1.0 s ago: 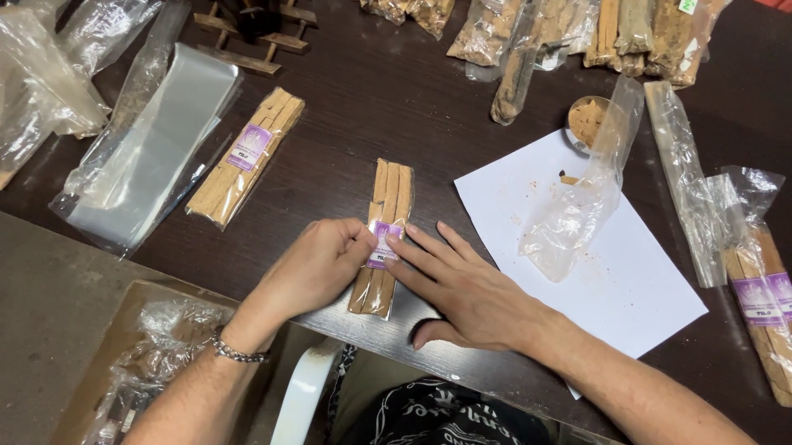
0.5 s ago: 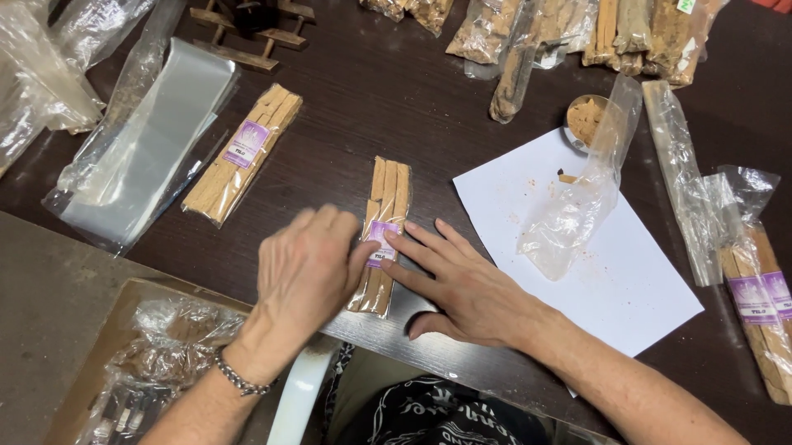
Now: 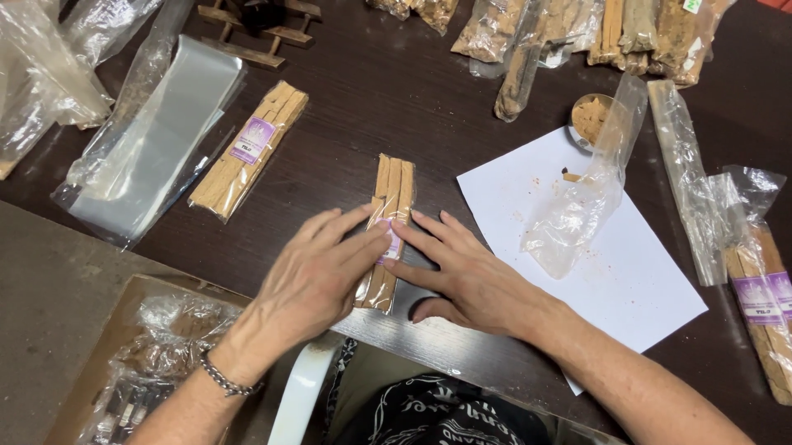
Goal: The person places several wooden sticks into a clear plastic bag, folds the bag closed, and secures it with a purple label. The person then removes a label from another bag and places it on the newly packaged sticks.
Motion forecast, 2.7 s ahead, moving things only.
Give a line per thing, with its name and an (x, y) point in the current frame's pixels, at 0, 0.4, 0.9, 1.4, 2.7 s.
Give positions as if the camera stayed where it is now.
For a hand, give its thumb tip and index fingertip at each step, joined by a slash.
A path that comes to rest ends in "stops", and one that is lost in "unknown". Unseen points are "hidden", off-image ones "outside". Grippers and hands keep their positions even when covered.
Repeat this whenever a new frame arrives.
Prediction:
left hand: (366, 262)/(386, 244) (347, 275)/(378, 248) (358, 276)/(395, 248) (357, 288)/(402, 250) (366, 307)/(402, 257)
right hand: (413, 325)/(381, 267) (413, 324)/(382, 268) (412, 325)/(383, 279) (410, 315)/(385, 279) (411, 319)/(389, 229)

